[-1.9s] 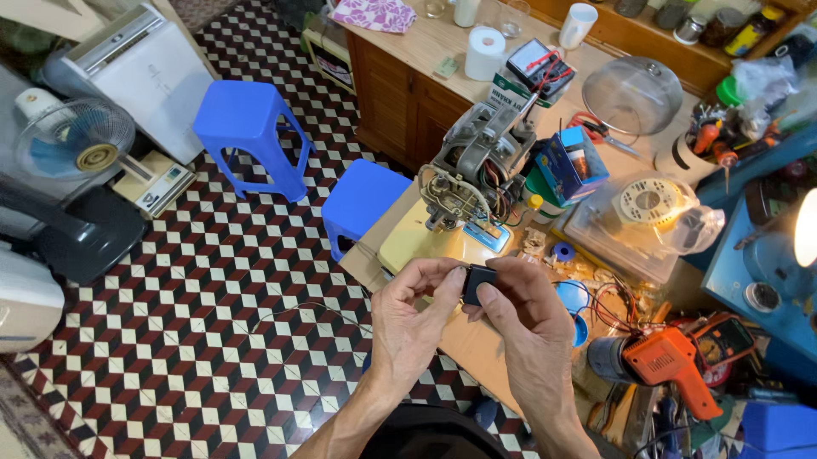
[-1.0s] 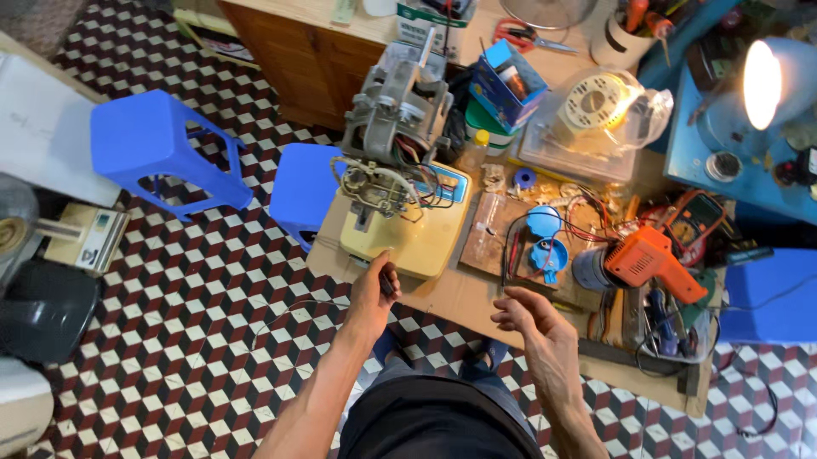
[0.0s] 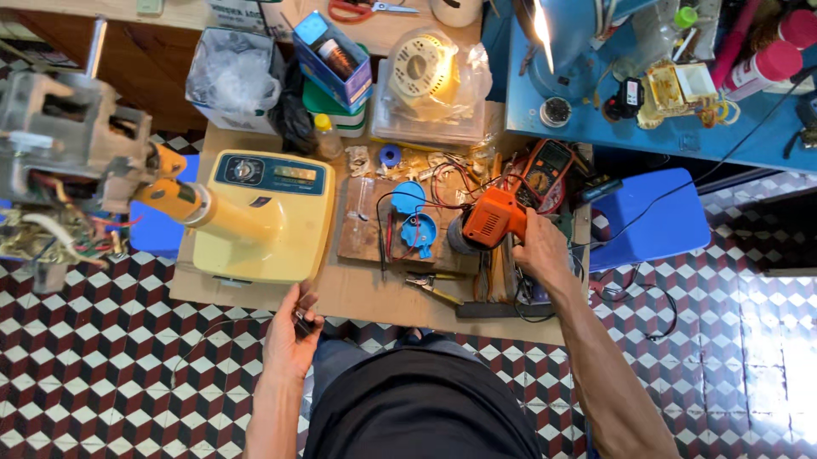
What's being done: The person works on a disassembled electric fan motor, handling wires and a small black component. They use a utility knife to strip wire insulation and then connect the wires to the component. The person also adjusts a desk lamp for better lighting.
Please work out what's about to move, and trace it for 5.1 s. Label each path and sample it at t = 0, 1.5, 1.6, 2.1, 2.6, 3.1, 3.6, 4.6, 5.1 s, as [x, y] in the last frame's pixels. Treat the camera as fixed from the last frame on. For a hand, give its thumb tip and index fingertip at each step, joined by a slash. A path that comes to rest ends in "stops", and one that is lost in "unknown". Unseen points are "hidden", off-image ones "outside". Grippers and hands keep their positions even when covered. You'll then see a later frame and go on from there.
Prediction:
orange soldering gun: [495, 218] [553, 280] stops
red and black multimeter probes: [386, 238] [380, 159] [373, 156] [363, 187] stops
blue Doraemon lidded container: [417, 229] [417, 229] [417, 229] [415, 224] [419, 233] [416, 239] [416, 239] [417, 240] [461, 222]
left hand: [294, 275]/[307, 272] [390, 118]/[384, 102] [380, 134]/[377, 98] [426, 171]/[409, 167] [403, 216]/[420, 188] [394, 254]/[433, 220] [412, 255]/[431, 219] [429, 246]/[427, 211] [458, 236]/[453, 178]
right hand: [511, 234]/[522, 192] [537, 287]/[574, 273] [494, 277]/[517, 255] [401, 222]/[436, 180] [430, 228]/[440, 203] [420, 220]/[443, 226] [431, 228]/[427, 231] [438, 232]/[444, 233] [467, 210]/[461, 208]

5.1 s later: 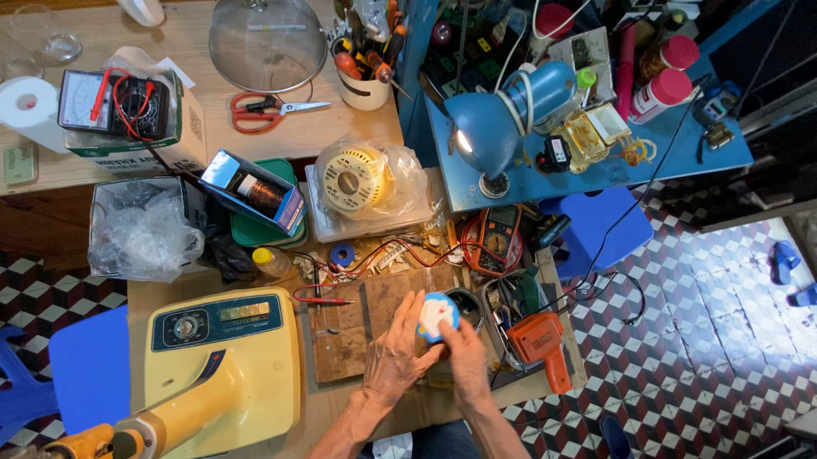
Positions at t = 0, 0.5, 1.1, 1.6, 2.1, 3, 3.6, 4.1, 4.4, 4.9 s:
small black capacitor: hidden hidden hidden hidden [217, 435] [239, 448] [261, 428] [269, 388] [271, 381] [262, 387]
blue Doraemon lidded container: [437, 316] [532, 175] hidden hidden [528, 175] stops
yellow fan with exposed motor: [192, 408] [192, 408] [145, 458] [130, 446] [161, 422] [246, 406] [279, 382] [295, 348] stops
open metal tin can: [465, 307] [465, 307] [465, 307] [465, 307] [465, 307] [465, 307] [465, 307] [465, 307] [465, 307] [442, 308]
left hand: [441, 344]/[418, 285] [343, 364]/[357, 368] [145, 412]/[198, 373] [167, 402]/[200, 384] [158, 397]/[201, 394] [203, 395]/[229, 405] [236, 362]/[248, 377] [255, 317]/[262, 339] [257, 310]/[266, 331] [242, 315]/[254, 335]
right hand: [441, 312]/[434, 304] [525, 175]/[523, 190] outside/[119, 346] [149, 368]/[200, 283] [341, 328]/[348, 272] [468, 328]/[448, 342] [474, 312]/[454, 321] [479, 298]/[445, 313] [494, 305]/[477, 320] [443, 299]/[444, 269]

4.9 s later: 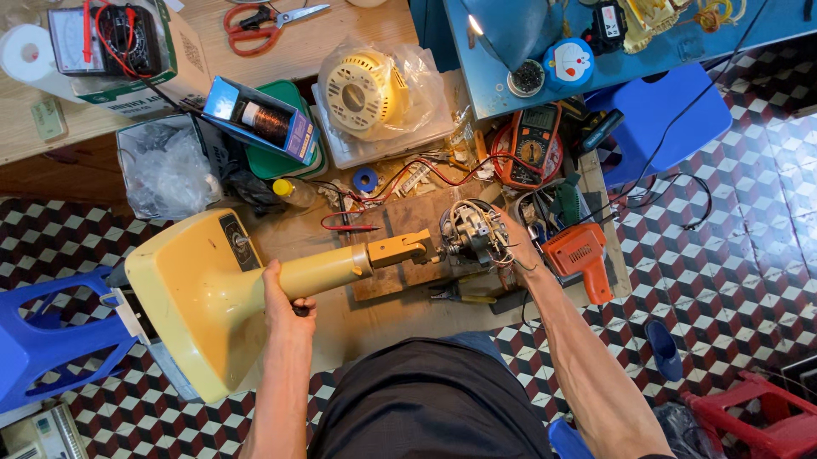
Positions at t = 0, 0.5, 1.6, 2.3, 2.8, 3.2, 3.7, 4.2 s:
small black capacitor: [300, 310] [267, 326] [267, 309] [266, 312] [267, 317] hidden hidden hidden
yellow fan with exposed motor: [319, 272] [283, 285] [274, 270] [277, 270] [271, 271] stops
open metal tin can: [470, 227] [450, 232] hidden hidden hidden hidden hidden hidden
blue desk lamp: [511, 26] [511, 26] outside [530, 22] [536, 25] [532, 20] [528, 10] [529, 30]
left hand: [271, 247]/[286, 264] [230, 264]/[251, 283] [230, 248]/[251, 267] [231, 251]/[250, 270] [227, 257]/[253, 270] [311, 305]/[334, 309] [363, 296]/[375, 299] [499, 150]/[482, 144]
right hand: [469, 218]/[469, 187] [435, 186]/[432, 177] outside [513, 10]/outside [519, 5]/outside [534, 1]/outside outside [533, 11]/outside

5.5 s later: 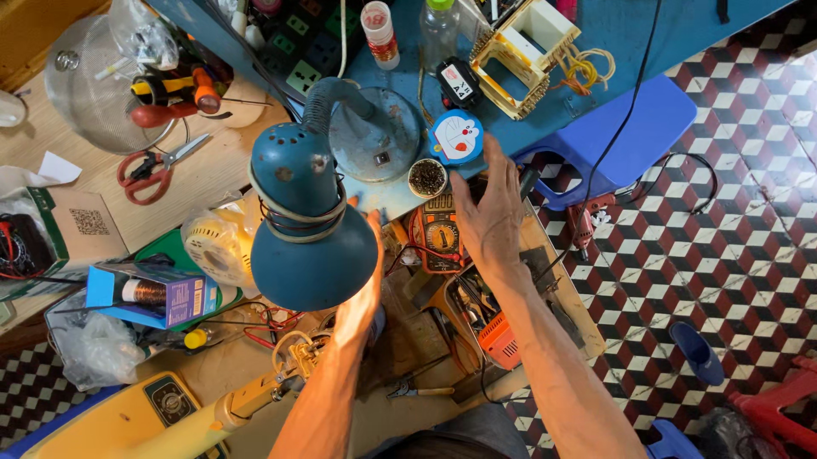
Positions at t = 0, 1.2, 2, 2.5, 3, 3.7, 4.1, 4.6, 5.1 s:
left hand: [385, 212]/[344, 189] [387, 205]/[363, 190] [420, 244]/[420, 235] [421, 246]/[419, 233] [429, 264]/[432, 257] [417, 253]/[422, 256] [412, 240]/[418, 237] [416, 244]/[424, 241] [391, 251]/[412, 255]
right hand: [450, 172]/[490, 128] [403, 216]/[399, 213] [427, 244]/[422, 240] [450, 220]/[442, 222] [433, 161]/[454, 97] [466, 159]/[469, 169] [432, 240]/[430, 240] [433, 243]/[431, 242] [457, 130]/[470, 134]

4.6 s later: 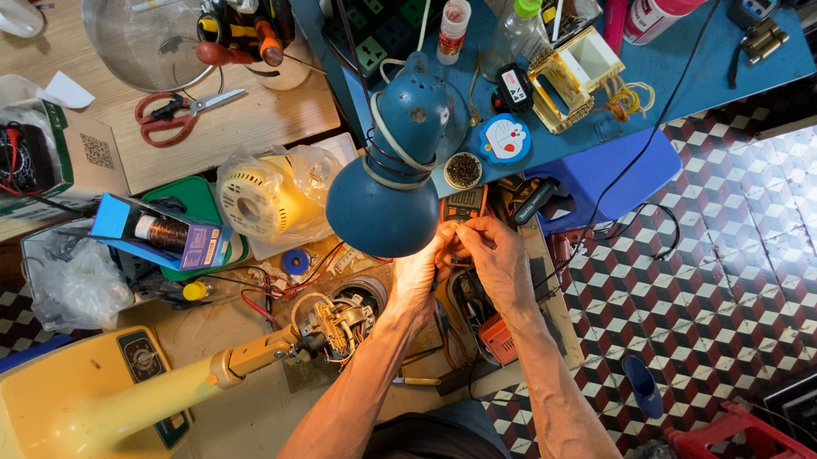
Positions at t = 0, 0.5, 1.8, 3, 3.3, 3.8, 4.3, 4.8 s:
small black capacitor: hidden [426, 282] [366, 385] [317, 375] [319, 369] hidden hidden hidden
left hand: [448, 228]/[451, 228] [420, 231]/[435, 240] [359, 398]/[360, 370] [303, 377]/[315, 351] [335, 355]/[336, 342] [378, 318]/[370, 306] [367, 310]/[365, 309] [374, 313]/[363, 309]
right hand: [462, 230]/[458, 230] [502, 131]/[510, 138] [427, 379]/[419, 361] [370, 329]/[373, 316] [377, 316]/[377, 308] [386, 297]/[381, 290] [396, 294]/[387, 290] [385, 297]/[378, 296]

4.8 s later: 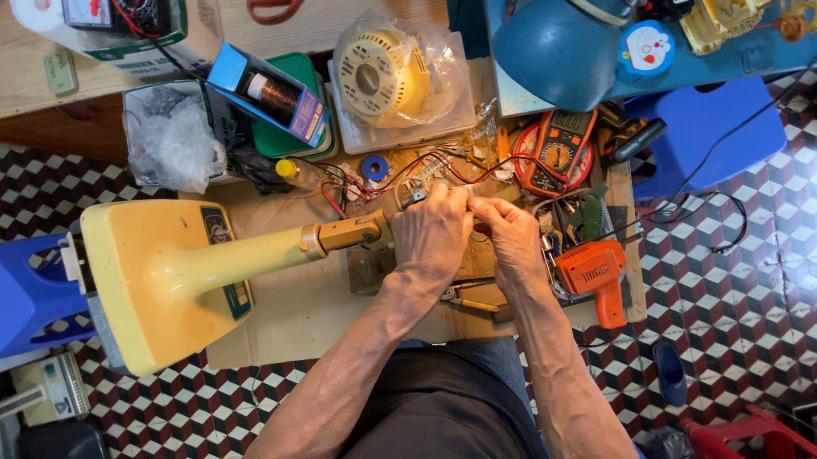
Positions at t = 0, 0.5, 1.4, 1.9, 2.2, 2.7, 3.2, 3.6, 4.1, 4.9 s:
green utility knife: [591, 217] [591, 217] [592, 208] [644, 216] [583, 288] [525, 243] [519, 260] [509, 268] stops
right hand: [478, 201]/[468, 201] [585, 219]/[578, 218] [577, 186]/[604, 174] [676, 221]/[666, 211] [581, 274]/[564, 241] [535, 215]/[496, 208] [517, 222]/[494, 210] [489, 221]/[471, 208] [491, 225]/[474, 210] [499, 221]/[473, 209]

